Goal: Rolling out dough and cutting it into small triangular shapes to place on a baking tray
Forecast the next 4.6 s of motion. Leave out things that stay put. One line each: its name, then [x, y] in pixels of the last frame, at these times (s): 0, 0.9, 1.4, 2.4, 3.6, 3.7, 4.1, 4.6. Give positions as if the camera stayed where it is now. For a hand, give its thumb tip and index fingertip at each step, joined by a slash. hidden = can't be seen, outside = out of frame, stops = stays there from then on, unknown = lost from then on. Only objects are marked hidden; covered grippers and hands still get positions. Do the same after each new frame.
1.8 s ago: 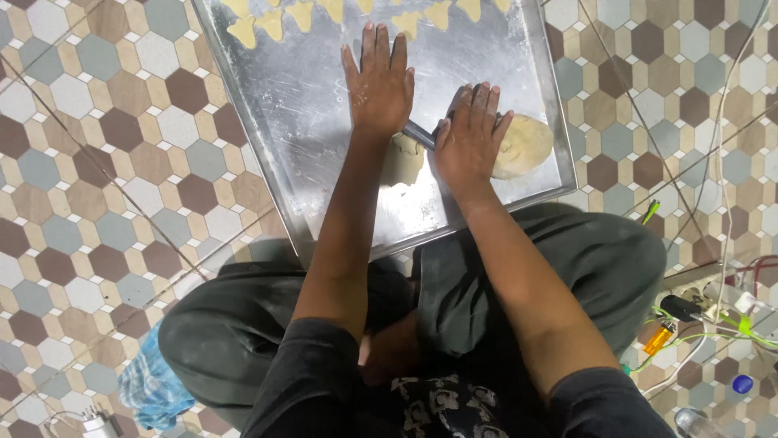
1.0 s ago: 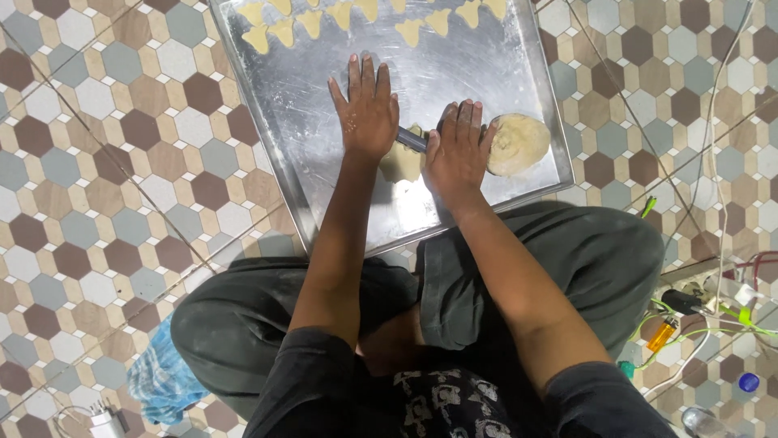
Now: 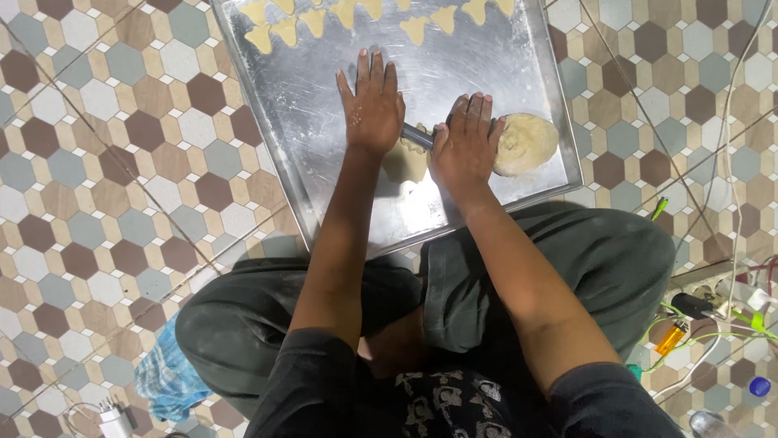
right hand: [439, 128]/[465, 98] [435, 130]/[462, 99] [447, 110]/[473, 82] [434, 122]/[462, 98] [444, 119]/[463, 95] [442, 121]/[462, 98] [441, 119]/[462, 98] [445, 112]/[467, 86]

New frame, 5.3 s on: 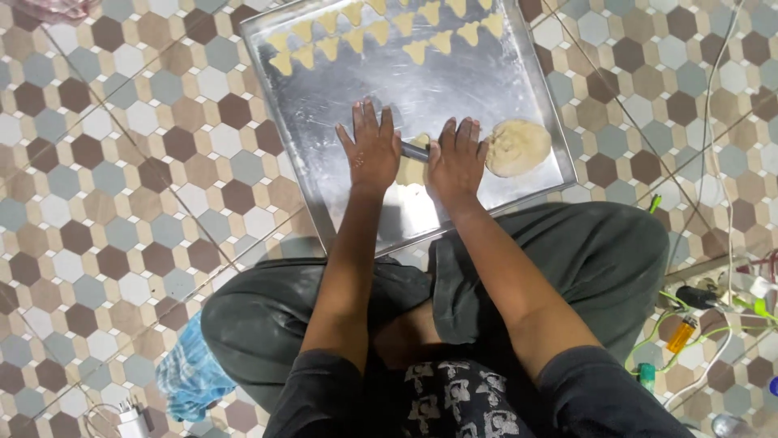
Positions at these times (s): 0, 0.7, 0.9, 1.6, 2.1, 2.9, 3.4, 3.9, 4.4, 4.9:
left hand: [397, 133]/[385, 109] [400, 121]/[390, 100] [404, 120]/[392, 95] [399, 131]/[387, 105] [405, 120]/[392, 93] [399, 134]/[385, 106] [400, 113]/[389, 88] [398, 126]/[387, 97] [401, 123]/[390, 97] [402, 112]/[396, 82]
right hand: [432, 144]/[452, 121] [439, 133]/[458, 111] [441, 135]/[463, 109] [432, 141]/[452, 119] [438, 132]/[459, 108] [427, 139]/[446, 117] [429, 123]/[448, 100] [420, 133]/[440, 109] [424, 126]/[447, 104] [429, 113]/[453, 89]

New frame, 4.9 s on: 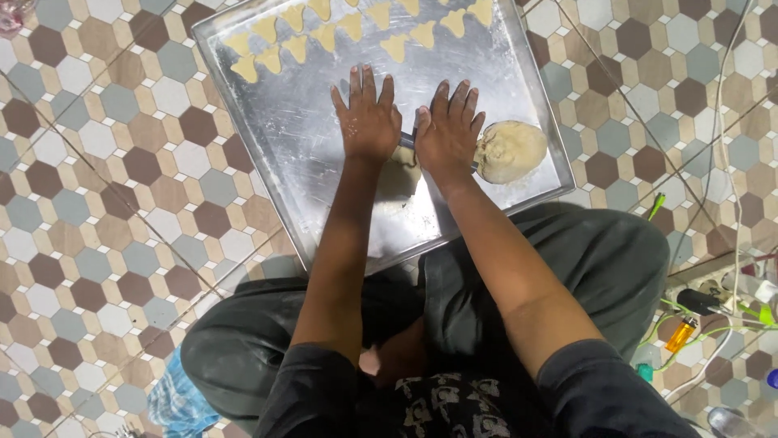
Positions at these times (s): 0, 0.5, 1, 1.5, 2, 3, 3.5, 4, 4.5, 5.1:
dark gray rolling pin: [412, 142] [406, 140] [408, 155] [409, 171] [389, 187] [381, 216] stops
small metal cookie cutter: [403, 158] [403, 158] [403, 158] [403, 158] [403, 158] [389, 158] [390, 158] [391, 155] [393, 153] [396, 143]
left hand: [393, 111]/[386, 78] [390, 123]/[382, 94] [382, 128]/[363, 95] [314, 225]/[289, 196] [356, 218]/[347, 182] [382, 202]/[382, 199] stops
right hand: [422, 112]/[447, 84] [410, 129]/[435, 99] [412, 151]/[435, 108] [437, 186]/[443, 161] [421, 168]/[423, 135] [413, 160]/[408, 128] [412, 161]/[407, 129] [412, 158]/[407, 129] [409, 154]/[410, 126] [411, 140]/[417, 118]

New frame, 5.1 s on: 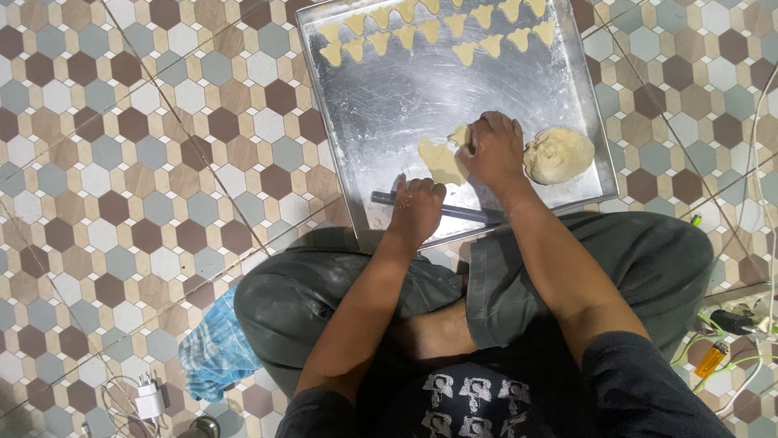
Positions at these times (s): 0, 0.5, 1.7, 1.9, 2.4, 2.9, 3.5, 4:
small metal cookie cutter: [463, 137] [459, 130] [478, 124] [474, 123] [454, 186] [444, 193] [441, 189] [467, 161]
small triangular dough cutout: [459, 136] [458, 129] [479, 124] [471, 122] [453, 185] [442, 194] [432, 188] [389, 145]
left hand: [435, 198]/[436, 194] [436, 198]/[437, 194] [436, 200]/[437, 189] [428, 185]/[432, 171] [452, 177]/[450, 161] [447, 186]/[443, 179] [436, 170]/[438, 171] [382, 150]/[360, 141]
right hand: [467, 147]/[475, 129] [452, 144]/[469, 123] [477, 142]/[484, 113] [475, 139]/[480, 103] [460, 202]/[456, 167] [449, 209]/[444, 178] [445, 205]/[444, 172] [473, 179]/[477, 143]

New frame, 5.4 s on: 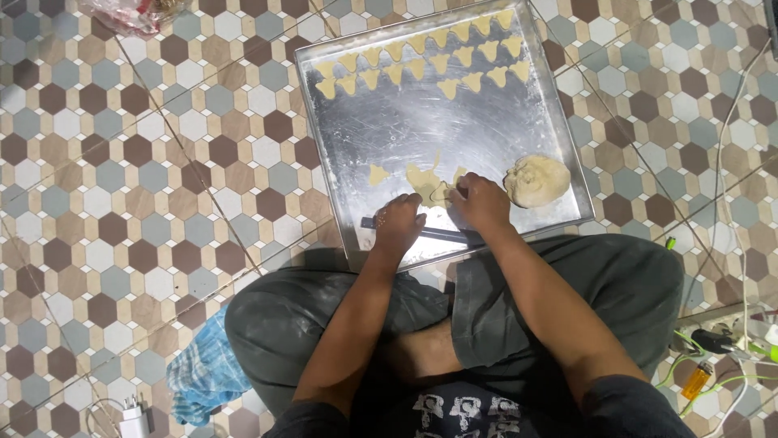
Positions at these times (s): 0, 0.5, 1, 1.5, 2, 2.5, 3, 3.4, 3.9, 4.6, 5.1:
dark gray rolling pin: [422, 231] [429, 232] [434, 233] [434, 233] [434, 232] [431, 239] [440, 234] [442, 229] [444, 214] stops
left hand: [419, 217]/[418, 204] [423, 215]/[419, 205] [424, 216]/[422, 205] [425, 215]/[422, 204] [425, 216]/[422, 204] [398, 232]/[400, 219] [408, 237]/[408, 226] [410, 229]/[410, 222] [411, 221]/[407, 214] stops
right hand: [451, 195]/[462, 190] [450, 193]/[457, 192] [449, 193]/[453, 192] [448, 192]/[452, 190] [449, 191]/[454, 192] [448, 246]/[448, 236] [458, 239]/[456, 222] [454, 214]/[464, 214] [467, 180]/[473, 188] [462, 181]/[466, 188] [456, 183]/[464, 181]

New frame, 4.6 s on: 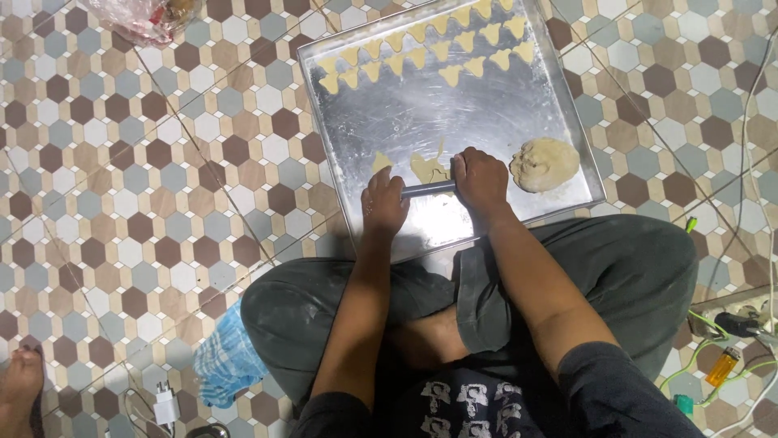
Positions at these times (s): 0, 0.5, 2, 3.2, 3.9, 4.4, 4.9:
left hand: [405, 198]/[400, 193] [405, 199]/[399, 193] [399, 164]/[387, 139] [397, 161]/[384, 136] [399, 163]/[384, 141] [397, 158]/[383, 135] [398, 165]/[385, 139]
right hand: [458, 155]/[464, 163] [450, 157]/[460, 155] [441, 143]/[463, 120] [443, 141]/[466, 116] [444, 146]/[467, 121] stops

